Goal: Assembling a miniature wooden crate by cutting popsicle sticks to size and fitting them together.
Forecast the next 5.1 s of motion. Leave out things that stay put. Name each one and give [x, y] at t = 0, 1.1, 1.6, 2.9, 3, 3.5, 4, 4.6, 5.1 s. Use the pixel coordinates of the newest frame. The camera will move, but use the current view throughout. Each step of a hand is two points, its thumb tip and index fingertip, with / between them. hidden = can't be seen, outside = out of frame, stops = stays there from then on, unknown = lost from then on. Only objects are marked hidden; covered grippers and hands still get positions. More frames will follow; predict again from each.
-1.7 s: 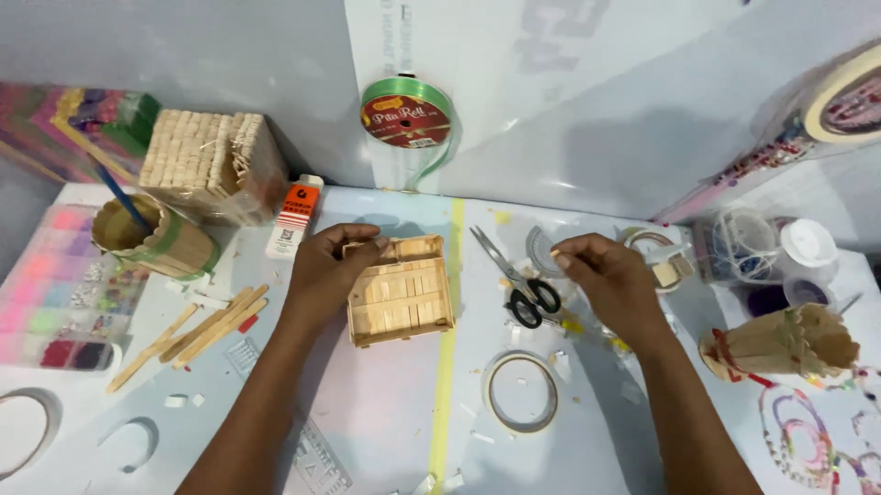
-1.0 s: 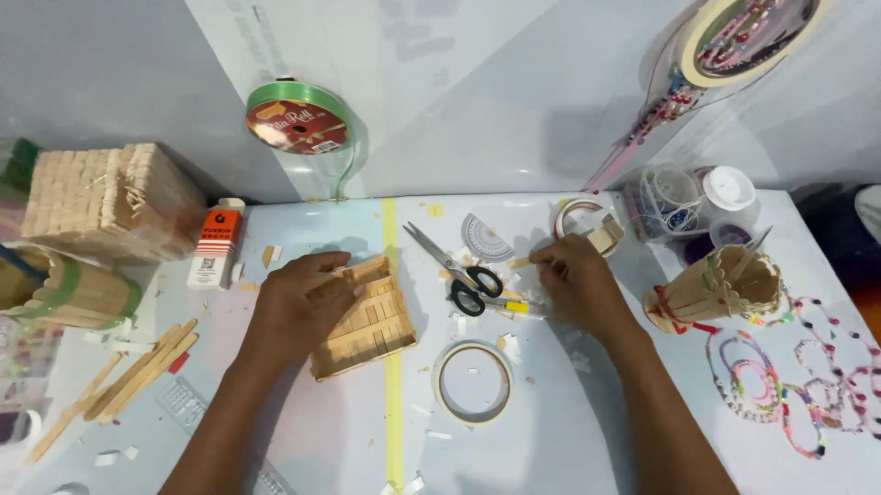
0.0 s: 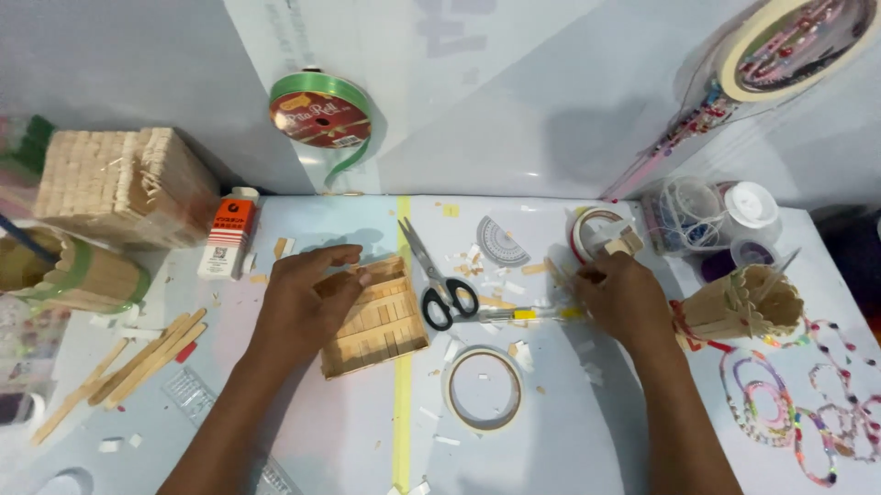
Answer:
wooden popsicle stick: hidden hidden hidden [250, 294] [247, 293] [227, 325] stops
wooden popsicle stick: hidden hidden hidden hidden hidden [160, 352] [170, 350] [164, 309] [250, 287]
left hand: [362, 278]/[362, 246] [174, 336]/[184, 343] [129, 352]/[138, 363] [197, 326]/[198, 317] [189, 323]/[204, 309] [69, 378]/[80, 395] [140, 370]/[131, 361] [129, 339]/[131, 328] [204, 310]/[197, 320]
right hand: [575, 278]/[582, 274] [593, 280]/[591, 269] [572, 260]/[567, 258] [542, 272]/[538, 264] [544, 271]/[539, 265] [529, 274]/[532, 268] [537, 276]/[530, 267] [543, 274]/[535, 265] [530, 274]/[533, 245]

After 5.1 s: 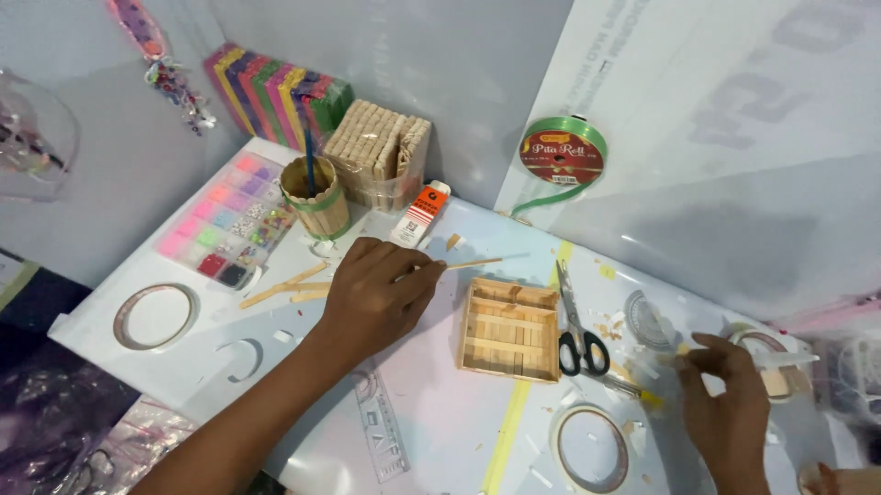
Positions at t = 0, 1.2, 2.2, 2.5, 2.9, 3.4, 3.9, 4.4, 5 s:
wooden popsicle stick: [465, 264] [578, 306] [574, 322] [577, 327] [576, 327] [576, 353] [577, 368] [578, 366] [545, 324]
small wooden stick piece: [683, 351] [611, 283] [588, 319] [592, 324] [590, 325] [584, 353] [585, 369] [586, 366] [565, 323]
left hand: [437, 266]/[435, 272] [563, 328]/[574, 310] [565, 329]/[569, 318] [560, 327]/[567, 323] [558, 326]/[567, 324] [575, 362]/[578, 365] [572, 370]/[576, 371] [572, 366]/[572, 368] [545, 331]/[554, 329]
right hand: [683, 363]/[697, 338] [608, 293]/[611, 285] [589, 324]/[579, 302] [592, 328]/[580, 314] [591, 330]/[579, 317] [584, 359]/[570, 344] [588, 374]/[574, 363] [594, 371]/[581, 353] [578, 356]/[594, 329]

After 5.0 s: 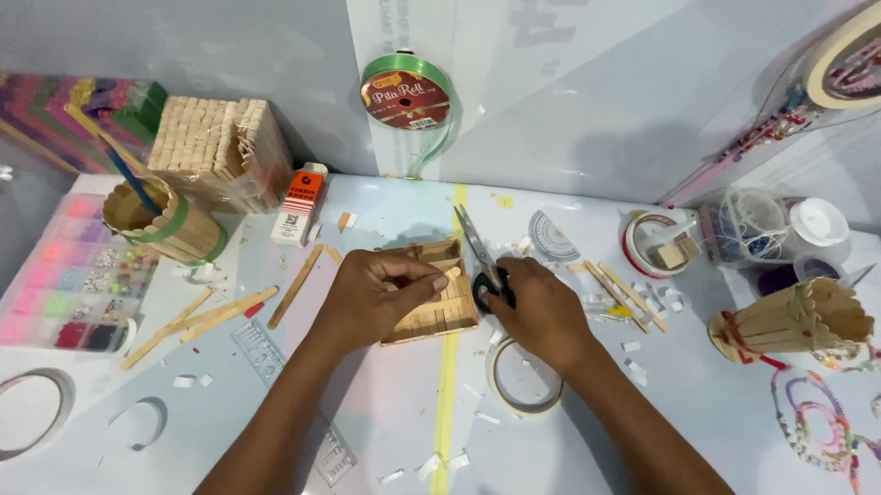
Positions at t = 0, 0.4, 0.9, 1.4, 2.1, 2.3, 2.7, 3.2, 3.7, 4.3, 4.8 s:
black-handled scissors: [486, 264] [505, 269] [489, 331] [487, 332] [488, 332] [485, 333] [518, 287] [514, 281] [547, 250] [511, 269] [530, 280]
wooden popsicle stick: [440, 278] [441, 281] [441, 291] [445, 295] [446, 295] [445, 299] [471, 292] [462, 315] [448, 261] [403, 253] [461, 262]
small wooden stick piece: [453, 272] [453, 277] [455, 285] [456, 291] [456, 292] [456, 296] [478, 291] hidden hidden hidden hidden
left hand: [435, 286]/[446, 281] [436, 291]/[448, 283] [448, 292]/[453, 291] [452, 299]/[457, 294] [451, 299]/[456, 294] [451, 303]/[456, 295] [469, 300]/[477, 290] [478, 319]/[488, 315] [464, 302]/[453, 321] [452, 283]/[456, 290] [477, 301]/[473, 321]
right hand: [490, 296]/[500, 265] [509, 299]/[510, 277] [488, 373]/[478, 327] [486, 372]/[477, 328] [482, 361]/[478, 330] [480, 362]/[476, 334] [489, 325]/[507, 288] [490, 319]/[505, 279] [511, 267]/[547, 250] [473, 283]/[506, 263] [494, 306]/[518, 277]

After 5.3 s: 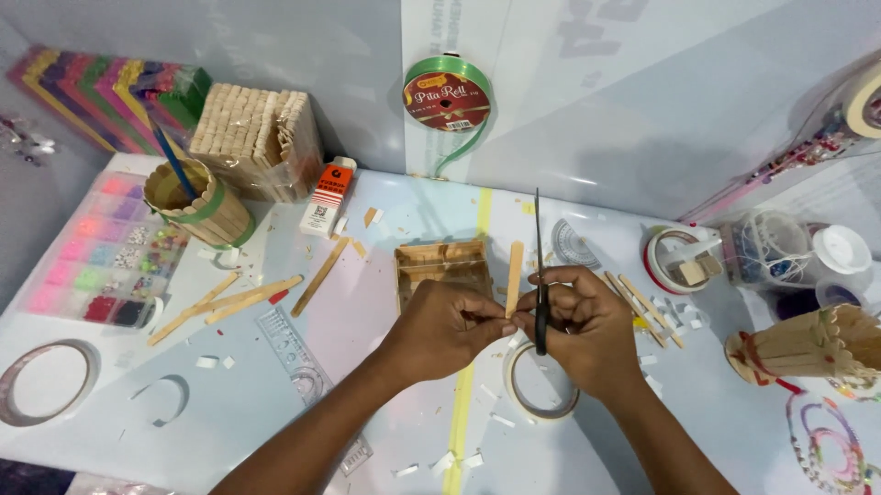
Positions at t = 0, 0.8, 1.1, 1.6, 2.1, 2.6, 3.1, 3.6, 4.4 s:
black-handled scissors: [541, 286] [573, 284] [598, 338] [565, 349] [554, 343] [550, 342] [545, 340] [546, 340] [550, 351]
wooden popsicle stick: [513, 279] [546, 257] [546, 263] [555, 281] [557, 285] [555, 284] [554, 283] [554, 281] [561, 294]
left hand: [504, 326]/[513, 323] [505, 295]/[509, 301] [504, 301]/[507, 298] [511, 313]/[515, 308] [513, 316]/[516, 309] [512, 317]/[514, 308] [510, 316]/[512, 309] [511, 314]/[512, 308] [518, 324]/[519, 318]
right hand: [516, 320]/[532, 282] [543, 309]/[560, 288] [581, 361]/[579, 332] [553, 378]/[543, 356] [539, 374]/[528, 352] [536, 373]/[525, 351] [533, 374]/[524, 349] [534, 373]/[523, 348] [536, 384]/[527, 359]

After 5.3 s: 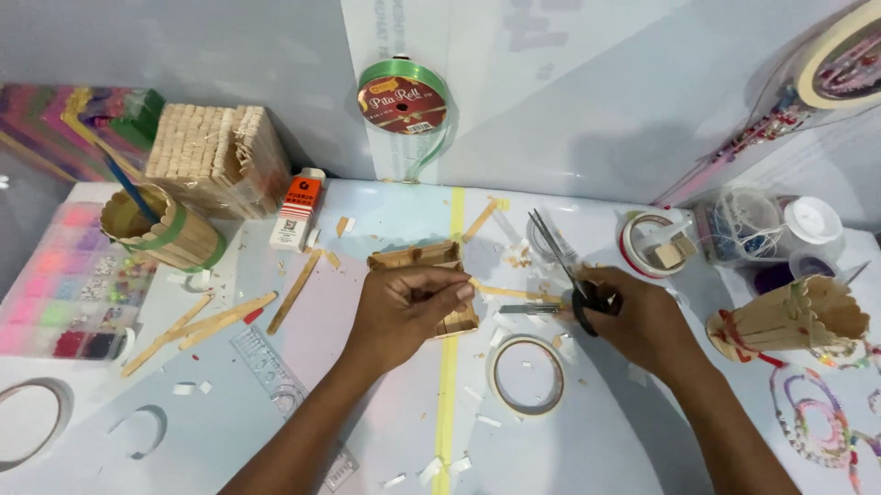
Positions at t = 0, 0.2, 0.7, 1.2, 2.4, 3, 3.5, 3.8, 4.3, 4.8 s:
miniature popsicle-stick crate: [424, 292] [424, 292] [424, 292] [424, 292] [424, 292] [424, 292] [424, 296] [447, 311] stops
black-handled scissors: [573, 279] [559, 260] [544, 248] stops
small wooden stick piece: [471, 281] [468, 275] [430, 243] [427, 244] [433, 251] [450, 244] hidden hidden hidden hidden
small wooden stick tip: hidden hidden hidden hidden [420, 247] [392, 234] [382, 251] [394, 289] [392, 275] [395, 275]
left hand: [461, 289]/[468, 276] [458, 285]/[462, 270] [427, 254]/[428, 240] [427, 254]/[430, 244] [424, 260]/[430, 234] [394, 240]/[393, 229] [380, 257]/[384, 257] [384, 293]/[398, 297] [386, 280]/[396, 278] [391, 276]/[396, 277]
right hand: [592, 317]/[584, 278] [572, 286]/[574, 263] [500, 251]/[496, 241] [428, 267]/[432, 249] [442, 268]/[435, 255] [453, 244]/[448, 245] [464, 306]/[461, 307] [470, 285]/[467, 282] [424, 293]/[422, 286] [422, 293]/[424, 288]

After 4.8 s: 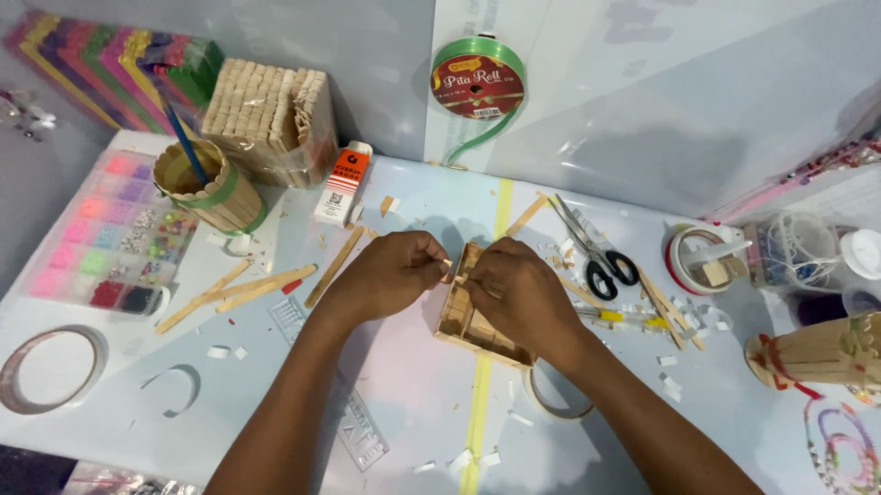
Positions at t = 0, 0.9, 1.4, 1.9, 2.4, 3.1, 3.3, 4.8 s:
right hand: [469, 286]/[471, 281] [467, 288]/[477, 287] [470, 292]/[478, 292] [473, 288]/[477, 292] [468, 285]/[476, 286] [468, 284]/[476, 296] [466, 285]/[479, 297] [472, 280]/[467, 278]

